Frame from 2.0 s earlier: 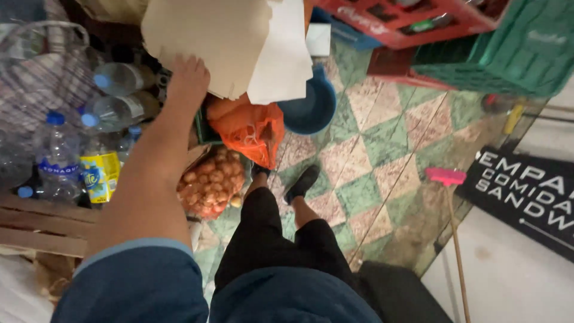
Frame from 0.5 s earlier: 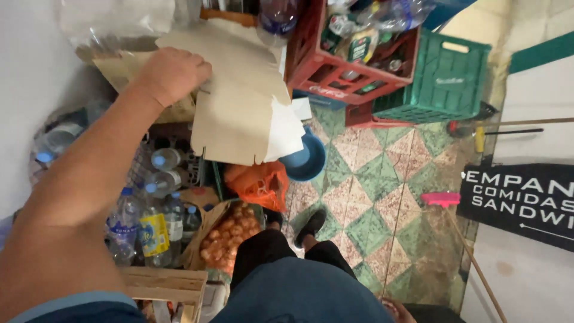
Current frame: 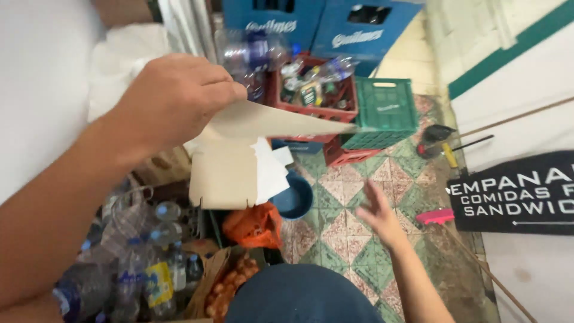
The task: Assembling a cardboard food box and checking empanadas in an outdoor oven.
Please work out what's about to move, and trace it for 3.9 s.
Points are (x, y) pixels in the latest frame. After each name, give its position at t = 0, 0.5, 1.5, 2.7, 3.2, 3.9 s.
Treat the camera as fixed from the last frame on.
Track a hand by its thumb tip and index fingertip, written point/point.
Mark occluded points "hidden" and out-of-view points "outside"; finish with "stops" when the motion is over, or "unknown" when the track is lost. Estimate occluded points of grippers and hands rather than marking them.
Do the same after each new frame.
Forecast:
brown cardboard food box blank: (269, 121) (437, 180) outside outside outside hidden
left hand: (220, 88)/(240, 94) (456, 75)/(445, 68) outside outside outside unknown
right hand: (357, 211)/(370, 181) (466, 315)/(462, 317) outside outside outside unknown

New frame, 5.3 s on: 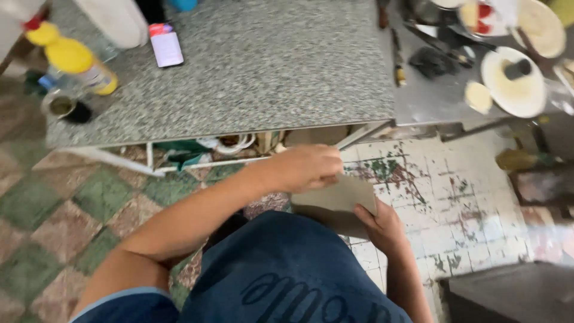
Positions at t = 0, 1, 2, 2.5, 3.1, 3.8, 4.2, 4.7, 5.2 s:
brown cardboard food box blank: (334, 203) (315, 214) (312, 138) (303, 163) (318, 179) (275, 155) (273, 154) (270, 160) (251, 143)
left hand: (337, 182)/(336, 174) (238, 168)/(243, 168) (320, 101)/(336, 98) (300, 155)/(309, 158) (292, 148)/(310, 153) (280, 140)/(279, 147) (276, 147)/(275, 151) (258, 132)/(250, 142) (269, 130)/(256, 140)
right hand: (350, 207)/(363, 205) (326, 228)/(323, 208) unknown

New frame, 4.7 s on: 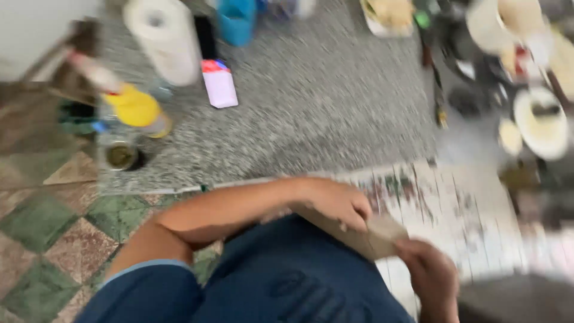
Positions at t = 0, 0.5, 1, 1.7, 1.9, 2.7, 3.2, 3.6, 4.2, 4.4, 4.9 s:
brown cardboard food box blank: (354, 235) (352, 233) (387, 246) (428, 243) (452, 264) (457, 287) (466, 296) (464, 297) (477, 291) (478, 285) (544, 316)
left hand: (367, 229)/(353, 233) (383, 231)/(366, 238) (406, 242)/(393, 231) (421, 212)/(418, 203) (430, 223)/(423, 222) (445, 257)/(443, 239) (474, 287)/(456, 278) (456, 270)/(459, 261) (470, 286)/(471, 247) (445, 274)/(464, 245) (389, 215)/(384, 194)
right hand: (401, 252)/(402, 247) (387, 242)/(387, 235) (413, 250)/(411, 234) (450, 278)/(443, 256) (507, 284)/(494, 244) (452, 271)/(444, 274) (451, 276)/(446, 277) (458, 285)/(451, 282) (467, 290)/(457, 278) (491, 293)/(477, 276) outside

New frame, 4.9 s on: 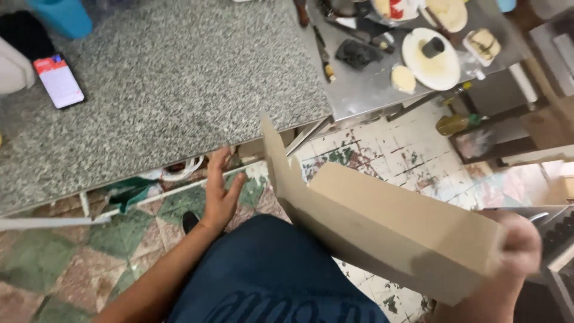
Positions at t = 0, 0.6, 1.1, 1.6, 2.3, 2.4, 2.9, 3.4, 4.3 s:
brown cardboard food box blank: (386, 229) (376, 110) (359, 149) (322, 168) (311, 159) (308, 154) (315, 169) (309, 184) (306, 192)
left hand: (243, 173)/(234, 153) (269, 126)/(268, 121) (254, 130)/(259, 128) (309, 190)/(260, 113) (278, 171)/(284, 169) (274, 167)/(279, 167) (271, 144)/(249, 78) (278, 148)/(280, 148) (263, 163)/(265, 169)
right hand: (495, 238)/(487, 243) (477, 299)/(476, 286) (442, 208)/(442, 188) (382, 162)/(380, 148) (352, 162)/(347, 153) (351, 160)/(346, 159) (346, 175)/(339, 173) (333, 184)/(329, 181) (333, 182)/(331, 183)

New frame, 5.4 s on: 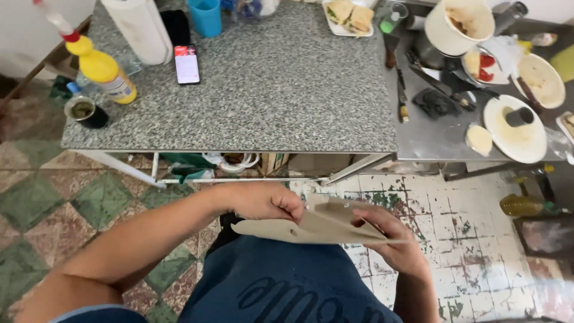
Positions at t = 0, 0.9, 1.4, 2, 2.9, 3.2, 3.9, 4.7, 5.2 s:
brown cardboard food box blank: (323, 226) (292, 199) (313, 203) (333, 196) (332, 165) (351, 196) (373, 220) (367, 229) (363, 229)
left hand: (293, 218)/(293, 225) (237, 187)/(230, 200) (182, 113)/(183, 113) (237, 175)/(244, 172) (339, 140)/(356, 134) (329, 188)/(351, 175) (336, 207)/(350, 194) (367, 224)/(367, 210) (359, 225)/(366, 209)
right hand: (365, 239)/(358, 212) (331, 227)/(333, 199) (336, 232)/(345, 206) (345, 219)/(364, 207) (355, 195)/(360, 187) (365, 205)/(371, 198) (399, 229)/(403, 222) (366, 236)/(367, 237) (363, 239)/(360, 227)

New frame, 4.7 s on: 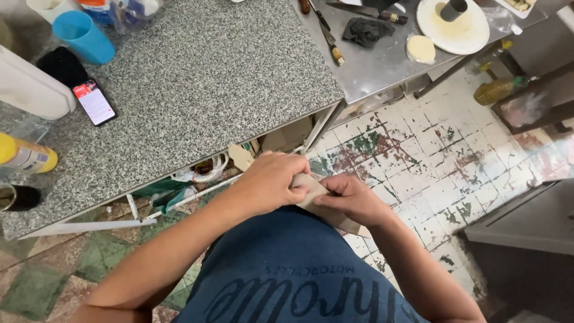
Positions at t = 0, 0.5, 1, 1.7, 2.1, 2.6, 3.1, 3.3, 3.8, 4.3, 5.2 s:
brown cardboard food box blank: (312, 197) (306, 201) (309, 214) (298, 199) (262, 168) (289, 201) (295, 203) (284, 188) (298, 198) (275, 187) (281, 217)
left hand: (307, 195)/(304, 181) (299, 199)/(300, 181) (304, 204)/(306, 202) (290, 199)/(297, 183) (301, 207)/(299, 206) (283, 189)/(294, 187) (282, 181)/(291, 165) (224, 147)/(225, 129) (245, 174)/(250, 166) (318, 219)/(331, 207) (314, 203)/(312, 210)
right hand: (315, 204)/(318, 203) (310, 210)/(306, 198) (305, 210)/(307, 195) (307, 216)/(309, 207) (301, 212)/(304, 200) (305, 210)/(301, 201) (314, 203)/(305, 193) (342, 202)/(339, 195) (375, 190)/(346, 159) (324, 234)/(305, 222) (341, 215)/(330, 220)

